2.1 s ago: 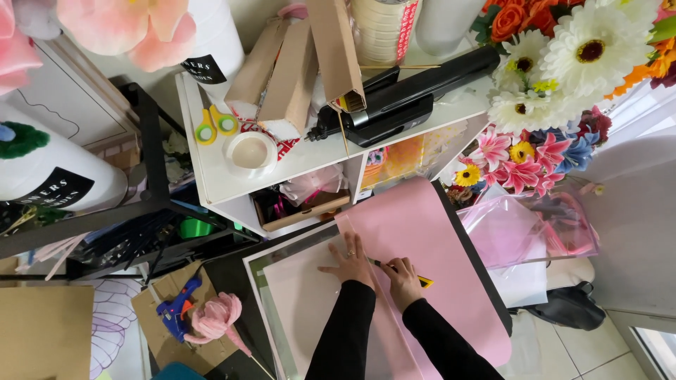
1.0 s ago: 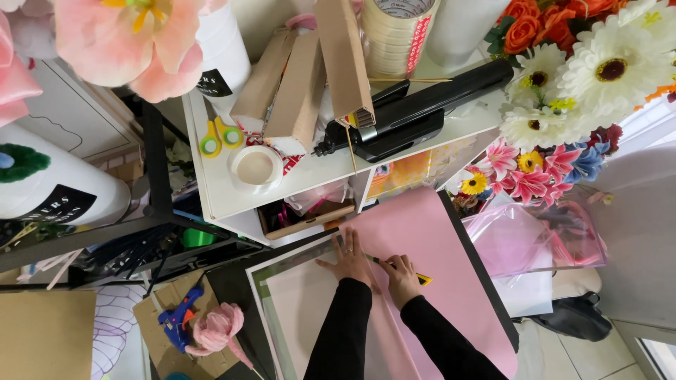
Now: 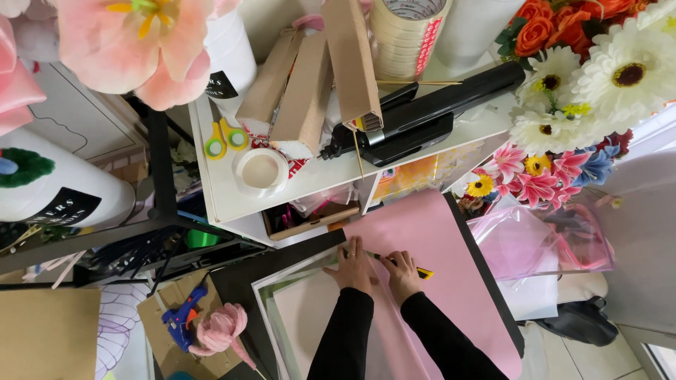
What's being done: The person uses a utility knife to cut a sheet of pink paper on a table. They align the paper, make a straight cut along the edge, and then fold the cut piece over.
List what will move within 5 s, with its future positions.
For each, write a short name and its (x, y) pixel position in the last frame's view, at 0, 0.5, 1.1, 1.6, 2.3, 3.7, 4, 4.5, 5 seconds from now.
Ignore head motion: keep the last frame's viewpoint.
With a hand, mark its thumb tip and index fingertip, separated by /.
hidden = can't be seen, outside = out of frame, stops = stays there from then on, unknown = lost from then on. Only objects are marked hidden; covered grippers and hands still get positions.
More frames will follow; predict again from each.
black and yellow utility knife: (401, 265) (397, 255) (404, 254) (422, 268) stops
translucent pale pink wrapping sheet: (333, 320) (334, 320) (334, 326) (336, 326) (414, 319) (390, 318) (397, 320) (401, 325) (397, 322)
left hand: (355, 279)/(360, 237) (375, 282)/(358, 240) (377, 282)/(351, 240) (296, 330)/(265, 323) (275, 326)/(280, 329) (352, 365)/(351, 368) (358, 365)/(360, 371) outside/(348, 373) outside
right hand: (392, 266)/(381, 260) (388, 257)/(377, 251) (398, 254)/(392, 245) (392, 341)/(407, 306) (546, 336)/(545, 328) (367, 371)/(364, 361) outside (450, 362)/(438, 356) (503, 350)/(504, 346)

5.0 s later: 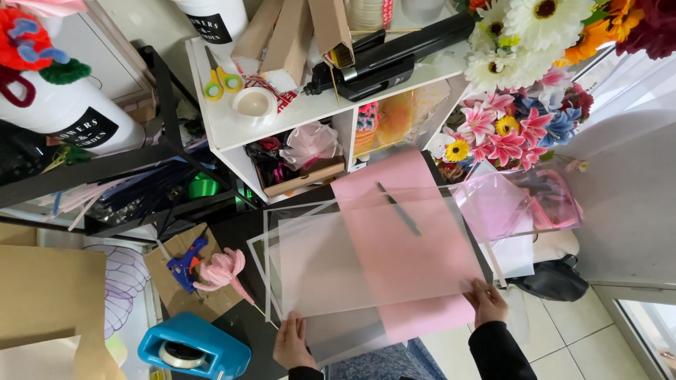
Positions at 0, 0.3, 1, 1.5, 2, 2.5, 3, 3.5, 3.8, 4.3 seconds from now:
translucent pale pink wrapping sheet: (378, 264) (375, 262) (380, 264) (385, 274) (373, 278) (371, 299) (355, 289) (357, 288) (351, 278) (352, 279)
left hand: (290, 314)/(291, 317) (278, 316)/(280, 317) (270, 323)/(278, 320) (314, 318)/(317, 313) (309, 324)/(324, 311) (332, 354)/(337, 330) (292, 292)/(292, 283) (292, 283)/(291, 275) (285, 259)/(282, 262) (288, 260)/(283, 256)
right hand: (473, 285)/(474, 282) (480, 279)/(484, 276) (503, 272)/(492, 270) (455, 261)/(461, 251) (316, 317)/(323, 299) (369, 246)/(369, 203) (380, 241)/(378, 241) (381, 236)/(385, 238) (378, 222)/(380, 222) (376, 227)/(381, 225)

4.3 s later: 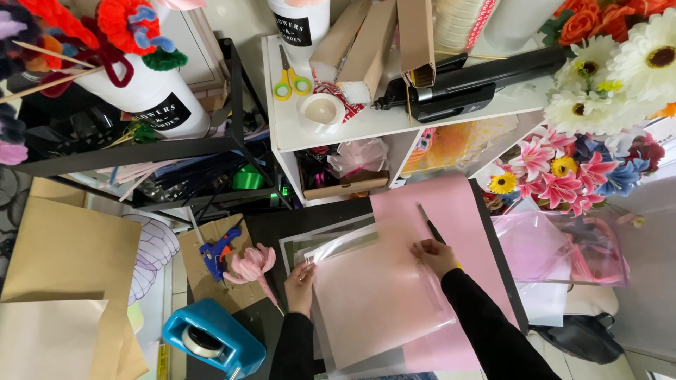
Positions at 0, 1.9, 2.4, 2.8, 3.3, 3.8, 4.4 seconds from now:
translucent pale pink wrapping sheet: (378, 299) hidden (396, 305) (394, 310) (397, 312) (373, 287) (374, 286)
right hand: (410, 249)/(416, 248) (475, 368)/(469, 359) outside/(466, 379) (456, 356)/(458, 359) (446, 347)/(444, 343) (416, 292)/(431, 286) (422, 286)/(424, 279)

